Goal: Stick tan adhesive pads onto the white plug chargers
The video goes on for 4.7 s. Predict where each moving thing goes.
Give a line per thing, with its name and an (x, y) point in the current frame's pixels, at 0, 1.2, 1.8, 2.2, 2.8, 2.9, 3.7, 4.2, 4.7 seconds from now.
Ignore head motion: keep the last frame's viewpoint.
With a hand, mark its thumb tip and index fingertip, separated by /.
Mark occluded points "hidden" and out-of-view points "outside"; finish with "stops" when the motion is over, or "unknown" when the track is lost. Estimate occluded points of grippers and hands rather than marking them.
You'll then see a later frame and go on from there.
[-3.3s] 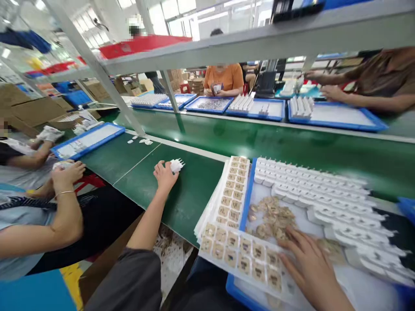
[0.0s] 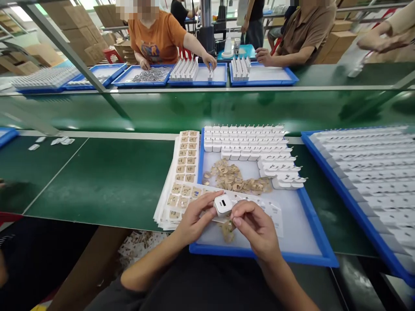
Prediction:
white plug charger: (223, 205) (215, 205) (214, 205) (212, 206) (209, 205) (208, 205) (209, 209) (208, 207) (191, 195)
tan adhesive pad: (229, 225) (221, 209) (218, 208) (215, 210) (212, 210) (212, 212) (212, 212) (211, 213) (243, 188)
left hand: (216, 211)/(223, 195) (224, 217)/(223, 196) (223, 216)/(222, 196) (222, 216)/(221, 198) (220, 215)/(213, 202) (219, 213)/(213, 206) (218, 215)/(213, 203) (214, 215)/(213, 205) (196, 199)/(191, 187)
right hand: (235, 218)/(234, 220) (227, 202)/(228, 202) (224, 203)/(225, 202) (220, 204)/(222, 203) (218, 205)/(217, 202) (216, 205)/(217, 204) (217, 208)/(211, 208) (220, 204)/(216, 204) (246, 190)/(245, 186)

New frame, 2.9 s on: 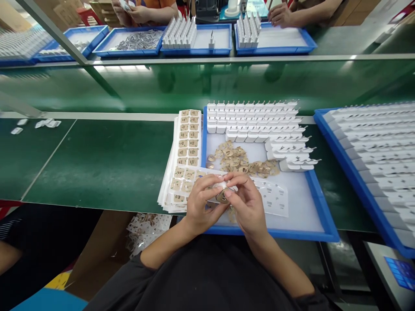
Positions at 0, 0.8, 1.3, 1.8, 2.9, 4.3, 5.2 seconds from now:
white plug charger: (221, 191) (221, 194) (219, 193) (200, 179) (120, 155) stops
partly used sheet of tan pads: (228, 190) (228, 190) (228, 190) (228, 190) (231, 188) (231, 191) (236, 184)
tan adhesive pad: (222, 197) (222, 197) (221, 197) (255, 171) hidden hidden hidden
left hand: (229, 197)/(224, 190) (227, 199)/(223, 187) (223, 199)/(223, 189) (203, 183)/(197, 171) (225, 195)/(232, 181) (234, 197)/(242, 182) (235, 170)/(233, 151)
right hand: (226, 190)/(227, 188) (227, 193)/(221, 193) (230, 188)/(226, 188) (258, 173)/(257, 169) (248, 185)/(248, 183) (242, 199)/(243, 195) (270, 187)/(270, 186)

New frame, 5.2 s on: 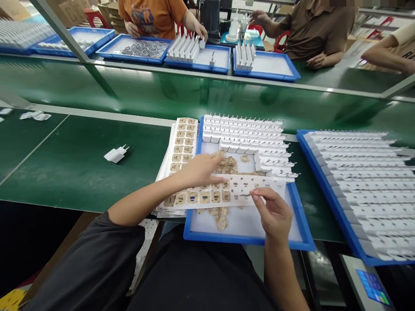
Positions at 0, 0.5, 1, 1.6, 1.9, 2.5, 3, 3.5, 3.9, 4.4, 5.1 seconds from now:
white plug charger: hidden (228, 156) (216, 193) (212, 190) (213, 195) stops
partly used sheet of tan pads: (225, 191) (235, 193) stops
tan adhesive pad: (247, 194) (242, 196) (221, 215) (221, 202) (218, 197) (216, 197) (215, 196) (212, 195) (214, 196) (215, 203) (215, 205)
left hand: (225, 178)/(225, 160) (228, 164)/(227, 156) (216, 204)/(214, 184) (215, 201)/(213, 184) (217, 204)/(215, 188) (218, 203)/(214, 189) (216, 202)/(213, 189) (215, 202)/(206, 189) (217, 202)/(208, 193) (219, 203)/(212, 200) (219, 204)/(211, 202)
right hand: (255, 196)/(255, 194) (251, 198)/(249, 194) (228, 213)/(228, 213) (229, 198)/(228, 198) (227, 192)/(227, 191) (225, 192)/(225, 192) (220, 193)/(224, 192) (229, 187)/(230, 180) (210, 201)/(215, 187) (219, 196)/(221, 195) (220, 197)/(220, 197)

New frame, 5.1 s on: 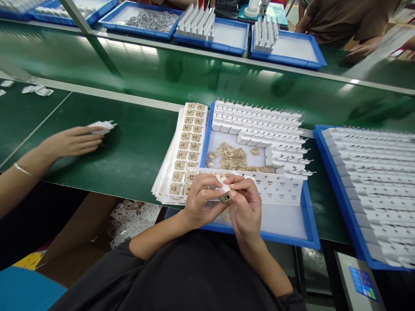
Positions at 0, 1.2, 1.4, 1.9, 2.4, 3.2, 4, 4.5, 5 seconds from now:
white plug charger: (224, 189) (201, 182) (190, 177) (110, 131) (94, 135) stops
white plug charger: hidden hidden hidden hidden hidden hidden hidden (231, 179) (225, 185)
partly used sheet of tan pads: (245, 187) (245, 187) (245, 187) (245, 187) (237, 188) (237, 196) (243, 204) stops
tan adhesive pad: (226, 198) (213, 186) (220, 185) hidden hidden hidden hidden hidden hidden
tan adhesive pad: hidden hidden hidden hidden hidden hidden (249, 192) (241, 211) (227, 202)
left hand: (229, 197)/(222, 195) (213, 188)/(206, 175) (206, 182)/(198, 170) (120, 134)/(105, 130) (209, 169)/(213, 157) (238, 191)/(247, 178) (244, 138)/(250, 133) (229, 191)/(228, 168) (223, 197)/(227, 175)
right hand: (230, 191)/(232, 191) (222, 189)/(217, 180) (229, 181)/(224, 182) (245, 164)/(244, 160) (246, 178)/(246, 180) (245, 189)/(241, 189) (257, 191)/(258, 189) (248, 207)/(249, 207) (233, 201)/(233, 203)

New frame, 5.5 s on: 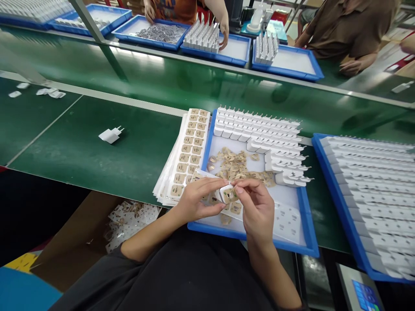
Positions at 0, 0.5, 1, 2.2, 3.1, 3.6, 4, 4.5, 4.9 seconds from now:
white plug charger: (226, 194) (225, 194) (225, 195) (226, 198) (119, 131) (122, 134) (122, 134) (122, 134) hidden
partly used sheet of tan pads: (241, 206) (241, 206) (241, 206) (241, 206) (240, 206) (242, 200) (241, 201) (236, 205) (240, 193)
left hand: (225, 204)/(231, 183) (225, 204)/(232, 184) (225, 204)/(231, 185) (226, 210)/(230, 190) (124, 140)/(107, 129) (153, 144)/(146, 129) (228, 186)/(232, 177) (233, 192)/(235, 179) (231, 165)/(234, 158)
right hand: (238, 187)/(238, 187) (237, 188)/(237, 188) (230, 190)/(233, 189) (234, 200)/(231, 200) (246, 193)/(248, 194) (249, 192)/(250, 193) (250, 193)/(249, 188) (238, 193)/(233, 192) (261, 196)/(260, 196)

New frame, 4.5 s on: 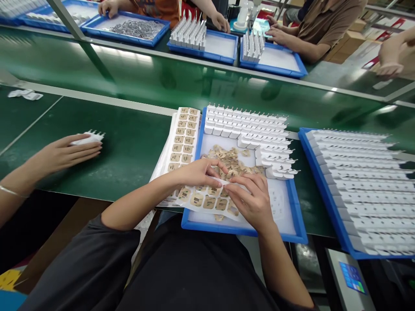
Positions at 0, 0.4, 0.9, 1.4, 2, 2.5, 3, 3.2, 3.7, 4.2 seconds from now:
white plug charger: hidden hidden (247, 146) (222, 187) (220, 190) (218, 191) (217, 192) (218, 192) (216, 190) (215, 190)
partly used sheet of tan pads: (228, 200) (231, 186) stops
tan adhesive pad: hidden (244, 187) (242, 186) (225, 206) (225, 195) (221, 194) stops
left hand: (224, 187)/(227, 175) (223, 161)/(225, 155) (245, 152)/(248, 145) (218, 196)/(222, 177) (218, 202)/(222, 181) (217, 203)/(222, 181) (217, 203)/(221, 183) (217, 202)/(221, 184) (219, 200)/(220, 190) (218, 200)/(220, 191)
right hand: (229, 188)/(224, 188) (251, 189)/(250, 190) (251, 190)/(249, 190) (231, 201)/(233, 201) (233, 190)/(234, 190) (230, 189)/(231, 190) (224, 189)/(227, 190) (223, 188)/(227, 186) (223, 188)/(222, 186) (226, 187)/(221, 187)

